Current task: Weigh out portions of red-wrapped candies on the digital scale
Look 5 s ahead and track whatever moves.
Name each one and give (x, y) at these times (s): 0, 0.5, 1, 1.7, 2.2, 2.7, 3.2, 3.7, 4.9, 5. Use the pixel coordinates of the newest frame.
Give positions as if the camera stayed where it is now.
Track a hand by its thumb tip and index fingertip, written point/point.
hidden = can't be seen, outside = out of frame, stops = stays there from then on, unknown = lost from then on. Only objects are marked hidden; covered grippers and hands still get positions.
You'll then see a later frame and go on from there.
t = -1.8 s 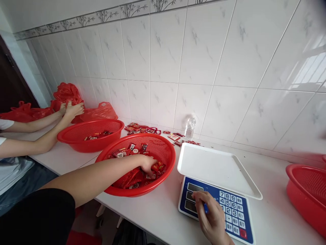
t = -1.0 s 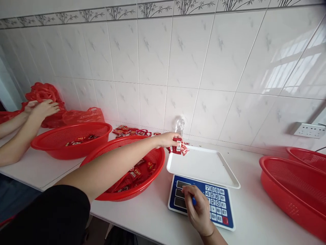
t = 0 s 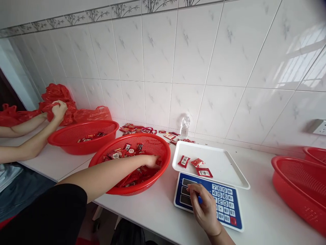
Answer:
red and yellow candy packet: hidden (160, 149) (190, 160) stops
orange-red candy packet: hidden hidden hidden hidden hidden (176, 143) (186, 151) (197, 160) stops
left hand: (159, 170)/(160, 161) (158, 152)/(161, 151) (188, 156)/(192, 147) (178, 135)/(178, 133) (148, 173)/(148, 167) (176, 144)/(177, 143) (216, 172)/(210, 158) (190, 138)/(190, 136) (155, 153)/(154, 153) (156, 152)/(155, 152)

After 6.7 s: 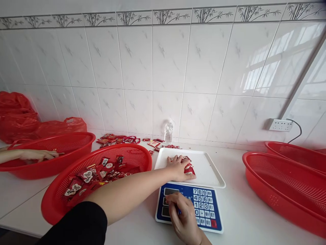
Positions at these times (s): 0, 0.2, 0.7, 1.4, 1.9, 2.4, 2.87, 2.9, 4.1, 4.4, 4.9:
red candy packet with white label: (190, 170) (190, 165) (191, 166) (191, 166) (199, 166) (194, 154) (178, 163) (178, 163) hidden hidden hidden
orange-red candy packet: (178, 170) (178, 170) (178, 170) (178, 170) (178, 170) (178, 170) (178, 170) (178, 170) (184, 161) (181, 158) (180, 159)
left hand: (197, 179)/(190, 162) (194, 173)/(190, 164) (182, 152)/(181, 153) (188, 164)/(187, 159) (203, 172)/(197, 167) (190, 158)/(194, 157) (178, 169)/(181, 163) (179, 171)/(182, 161) (183, 162)/(182, 160) (179, 155)/(180, 157) (182, 159)/(179, 156)

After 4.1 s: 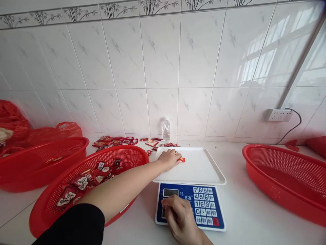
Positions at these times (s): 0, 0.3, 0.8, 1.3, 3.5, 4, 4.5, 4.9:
blue pen: hidden hidden hidden hidden hidden (179, 221) (179, 220) (183, 211)
long red candy packet: hidden hidden hidden hidden hidden hidden (139, 171) (163, 159)
left hand: (181, 161)/(181, 159) (177, 154)/(178, 156) (180, 158)/(177, 156) (176, 161)/(179, 159) (120, 184)/(118, 175) (131, 183)/(132, 172) (136, 177)/(139, 175) (159, 164)/(163, 159)

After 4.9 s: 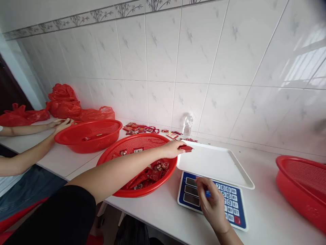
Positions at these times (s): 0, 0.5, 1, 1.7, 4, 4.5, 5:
long red candy packet: (185, 148) (204, 160) (203, 164) (206, 165) stops
dark red candy packet: hidden hidden (163, 167) (161, 147) (190, 158) stops
left hand: (184, 151)/(188, 147) (196, 160)/(200, 152) (158, 178)/(163, 163) (158, 152)/(159, 148) (163, 179)/(165, 162) (158, 162)/(159, 163) (164, 140)/(162, 139)
right hand: (200, 184)/(197, 181) (208, 160)/(204, 152) (207, 164)/(203, 157) (210, 167)/(204, 160) unknown

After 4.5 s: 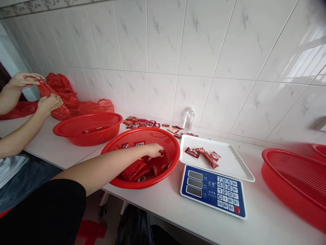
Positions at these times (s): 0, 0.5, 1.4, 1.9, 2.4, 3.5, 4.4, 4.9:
red snack packet with yellow print: hidden (160, 141) (176, 141) (150, 155) stops
left hand: (159, 156)/(160, 156) (166, 134)/(165, 133) (175, 132)/(174, 131) (155, 153)/(156, 149) (157, 152)/(159, 146) (198, 144)/(201, 135) (169, 158)/(172, 152) (167, 166)/(173, 162)

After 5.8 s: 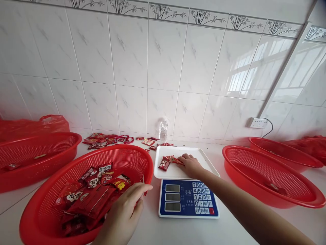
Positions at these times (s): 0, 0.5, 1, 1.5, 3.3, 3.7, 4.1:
long red candy packet: (178, 161) (226, 146) hidden hidden hidden hidden hidden
oblong red candy packet: (165, 163) (165, 163) (165, 163) (176, 162) hidden hidden hidden
small red candy: (145, 190) (145, 192) (145, 196) (138, 194) (181, 169) stops
red and white candy packet: hidden hidden hidden hidden (126, 176) (134, 167) (147, 157)
left hand: (141, 197)/(151, 188) (140, 199)/(152, 190) (140, 202)/(152, 193) (138, 197)/(149, 187) (133, 181)/(129, 177) (136, 173)/(137, 167) (154, 150)/(151, 150)
right hand: (177, 164)/(177, 161) (231, 148)/(230, 148) (178, 162)/(178, 151) (175, 162)/(172, 161) (189, 198)/(180, 190) (191, 200)/(182, 192) (184, 189)/(177, 179)

